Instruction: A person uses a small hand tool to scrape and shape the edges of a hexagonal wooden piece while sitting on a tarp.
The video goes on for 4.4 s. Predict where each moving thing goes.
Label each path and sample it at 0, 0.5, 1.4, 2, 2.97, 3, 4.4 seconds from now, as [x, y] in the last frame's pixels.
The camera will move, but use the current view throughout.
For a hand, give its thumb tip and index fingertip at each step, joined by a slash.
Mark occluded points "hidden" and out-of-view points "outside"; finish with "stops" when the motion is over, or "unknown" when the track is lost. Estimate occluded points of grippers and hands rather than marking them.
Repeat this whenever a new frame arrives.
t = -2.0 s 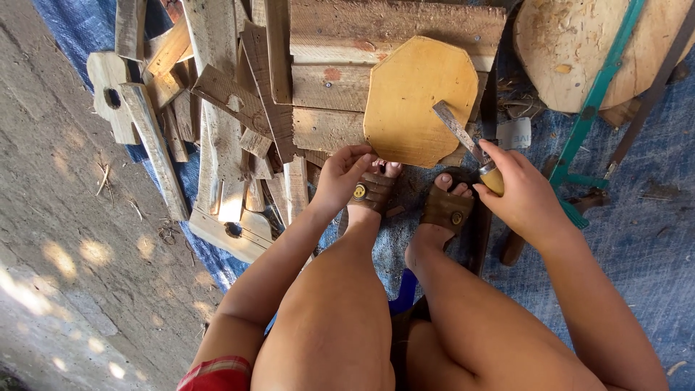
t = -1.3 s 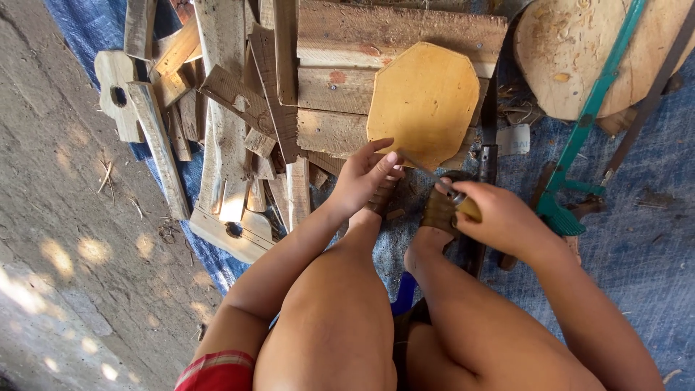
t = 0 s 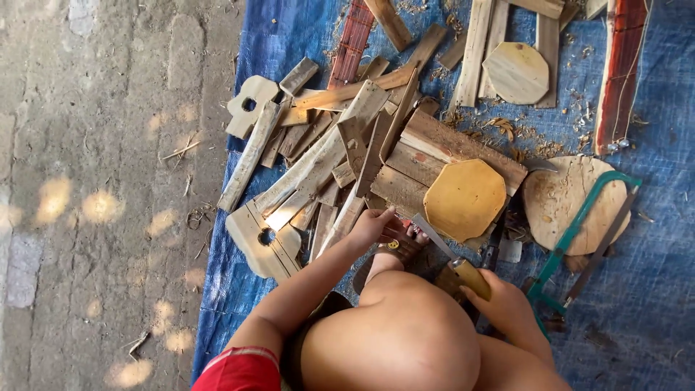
wooden-handled carving knife: [454, 261] [467, 252] [501, 225] [514, 219] [493, 214] [495, 215] [497, 209]
left hand: [391, 207]/[398, 227] [409, 214]/[413, 224] [413, 200]/[408, 202] [419, 232]/[408, 175] [421, 228]/[410, 171] stops
right hand: [465, 292]/[476, 275] [484, 281]/[496, 258] [495, 222]/[508, 213] [509, 219]/[521, 215] [497, 214]/[507, 204] [490, 214]/[503, 201] [497, 210]/[496, 200]

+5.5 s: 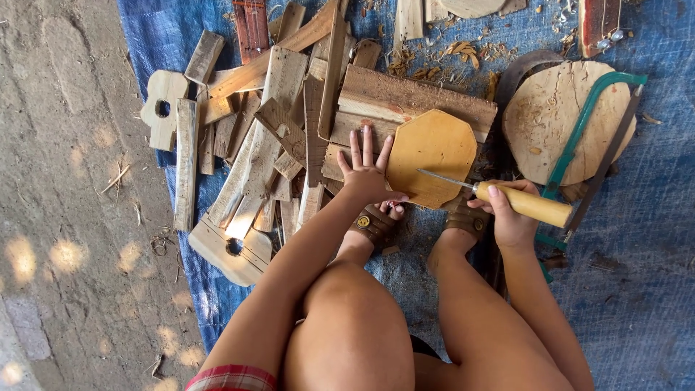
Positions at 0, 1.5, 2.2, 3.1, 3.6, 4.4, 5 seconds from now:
wooden-handled carving knife: [492, 194] [490, 188] [491, 184] [489, 179] [492, 175] [500, 170] [504, 170]
right hand: [494, 187]/[505, 189] [490, 177]/[500, 182] [493, 177]/[490, 173] [494, 172]/[492, 168] [497, 167]/[497, 163] [507, 162]/[509, 157] [512, 160]/[512, 155]

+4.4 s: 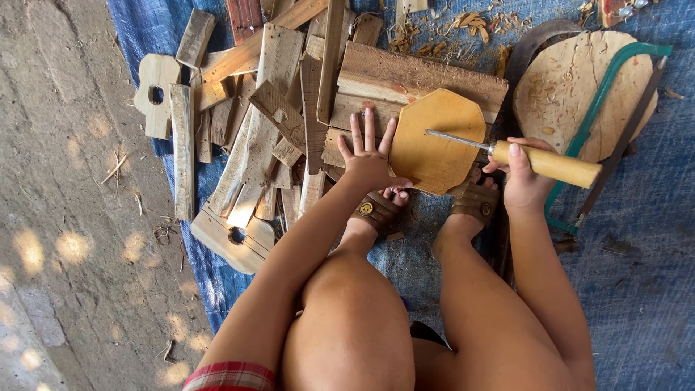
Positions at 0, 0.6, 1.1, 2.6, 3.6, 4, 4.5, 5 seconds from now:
wooden-handled carving knife: [510, 154] [515, 154] [513, 150] [531, 152] [519, 157] [512, 162] [507, 169] [506, 167]
left hand: [411, 185]/[392, 118] [414, 187]/[393, 119] [409, 188]/[408, 120] stops
right hand: [518, 145]/[520, 140] [524, 143]/[524, 138] [520, 141]/[519, 136] [538, 148]/[539, 141] [528, 148]/[527, 144] [520, 153]/[516, 147] [513, 159]/[512, 155] [510, 156]/[509, 154]

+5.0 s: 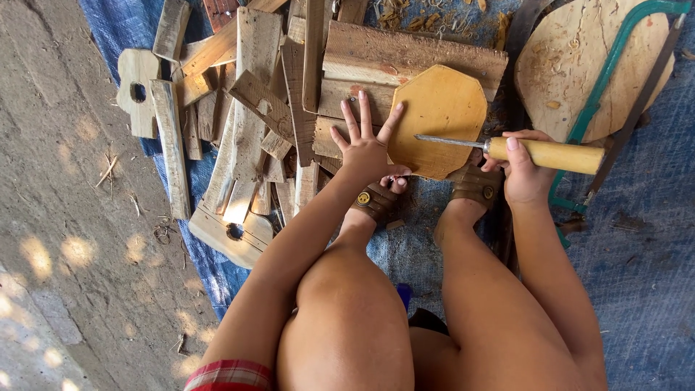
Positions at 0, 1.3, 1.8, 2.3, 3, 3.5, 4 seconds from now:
wooden-handled carving knife: [508, 150] [527, 153] [494, 178] [540, 153] [522, 149] [515, 147] [520, 144]
yellow polygonal wooden piece: [437, 122] [433, 134] [432, 142] [437, 135] stops
left hand: [409, 174]/[399, 102] [393, 178]/[406, 108] [386, 182]/[407, 111] [399, 184]/[404, 113] stops
right hand: [513, 138]/[512, 135] [532, 155]/[553, 138] [487, 186]/[502, 171] [552, 153]/[556, 142] [535, 142]/[535, 136] [525, 142]/[527, 133] [532, 139]/[533, 132]

